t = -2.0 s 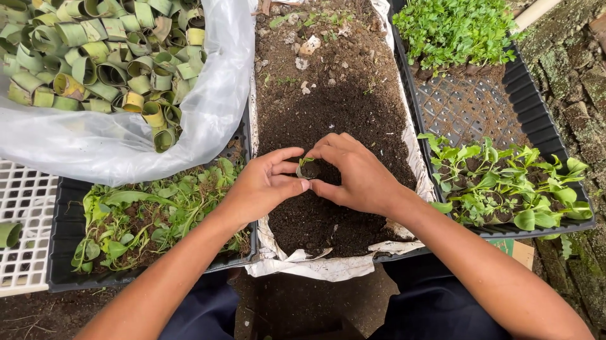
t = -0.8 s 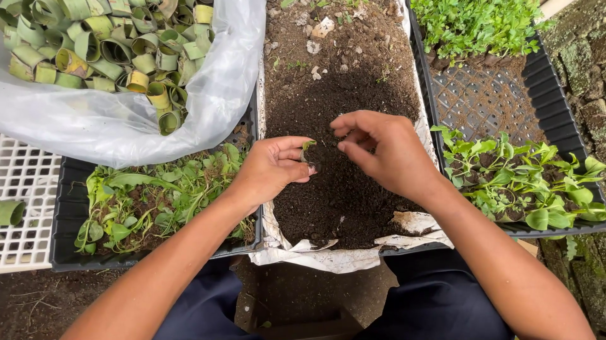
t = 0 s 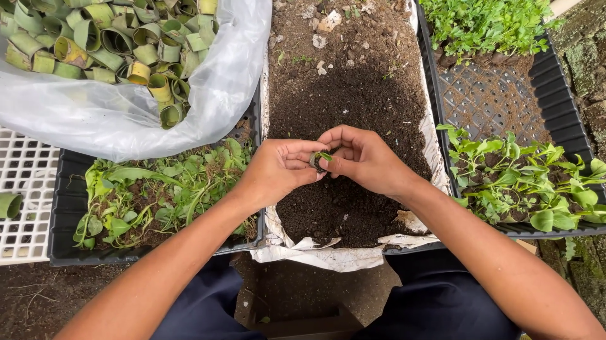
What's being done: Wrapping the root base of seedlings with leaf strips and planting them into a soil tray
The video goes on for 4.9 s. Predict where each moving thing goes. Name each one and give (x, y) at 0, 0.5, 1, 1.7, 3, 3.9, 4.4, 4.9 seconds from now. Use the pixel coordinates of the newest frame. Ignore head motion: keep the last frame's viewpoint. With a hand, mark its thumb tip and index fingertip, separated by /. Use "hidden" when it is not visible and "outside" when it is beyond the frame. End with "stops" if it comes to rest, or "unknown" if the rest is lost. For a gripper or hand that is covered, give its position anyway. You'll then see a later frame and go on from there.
green leaf ring with small seedling: (320, 161) (322, 161) (324, 162) (310, 148) (308, 138) stops
left hand: (320, 179)/(327, 146) (320, 177)/(327, 148) (319, 178)/(328, 150) (304, 164)/(308, 134) (303, 156)/(307, 127) stops
right hand: (320, 163)/(318, 148) (322, 163)/(318, 149) (322, 157)/(317, 149) (358, 180)/(352, 178) (312, 207)/(305, 190) (374, 138)/(365, 130) (379, 129)/(374, 127) (371, 136)/(368, 138)

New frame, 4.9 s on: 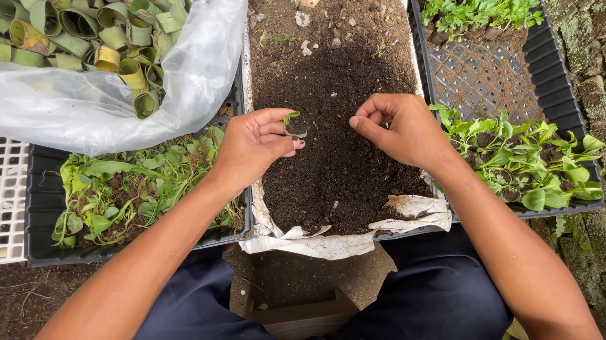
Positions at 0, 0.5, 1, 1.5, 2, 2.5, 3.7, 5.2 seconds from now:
green leaf ring with small seedling: (295, 127) (292, 125) (295, 126) (295, 127) (295, 128) (298, 130) (306, 130) (315, 143)
left hand: (294, 147)/(293, 117) (292, 147)/(294, 115) (295, 149)/(296, 117) (292, 151)/(292, 117) (292, 149)/(292, 118) (294, 149)/(296, 118) (303, 152)/(308, 120) (310, 160)/(318, 128)
right hand: (360, 121)/(357, 124) (331, 140)/(319, 121) (373, 157)/(367, 152) (373, 163)/(369, 158) (378, 168)/(371, 166) (370, 101)/(363, 101) (333, 142)/(320, 131) (321, 141)/(316, 125)

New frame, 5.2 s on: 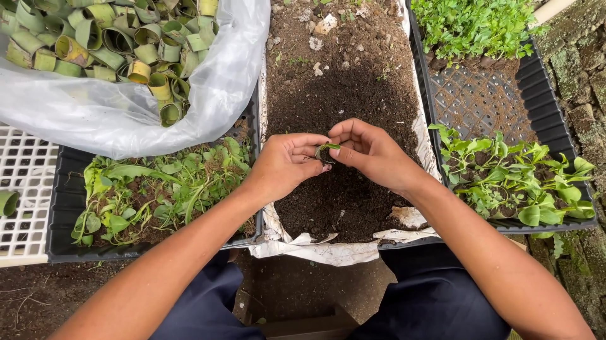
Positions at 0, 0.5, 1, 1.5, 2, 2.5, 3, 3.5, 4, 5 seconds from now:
green leaf ring with small seedling: (326, 153) (328, 155) (329, 155) (331, 157) (330, 153) (335, 158) (461, 99) hidden hidden hidden
left hand: (321, 169)/(329, 139) (326, 170)/(334, 140) (329, 170)/(334, 141) (330, 173)/(337, 144) (327, 170)/(333, 141) (321, 178)/(330, 139) (322, 180)/(331, 143) (322, 178)/(334, 144) (337, 173)/(349, 159) outside
right hand: (331, 151)/(327, 137) (324, 157)/(323, 137) (334, 149)/(329, 134) (333, 150)/(329, 143) (338, 177)/(328, 132) (344, 169)/(335, 145) (456, 112)/(453, 95) (479, 146)/(462, 133) (413, 141)/(403, 127) (398, 158)/(391, 138)

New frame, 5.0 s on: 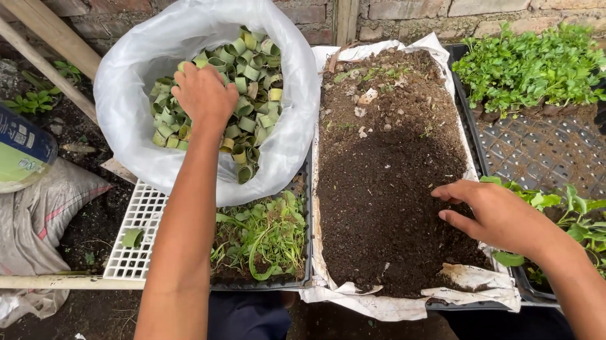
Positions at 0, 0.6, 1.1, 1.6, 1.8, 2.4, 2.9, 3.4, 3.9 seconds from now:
empty green leaf ring: hidden hidden (375, 226) (365, 232) stops
loose green seedling: hidden hidden hidden hidden hidden hidden (183, 192) (211, 195) hidden
left hand: (231, 86)/(220, 86) (246, 69)/(246, 72) (368, 235)/(368, 238) (234, 194)/(242, 183) (236, 220)/(246, 216) (232, 214)/(238, 213) (184, 196)/(186, 190) (213, 200)/(216, 196) (261, 233)/(267, 230)
right hand: (442, 216)/(434, 195) (426, 214)/(417, 192) (376, 239)/(365, 217) (367, 245)/(356, 219) (366, 243)/(355, 216) (370, 240)/(362, 220) (371, 240)/(362, 220) (367, 240)/(361, 221) (377, 241)/(369, 221)

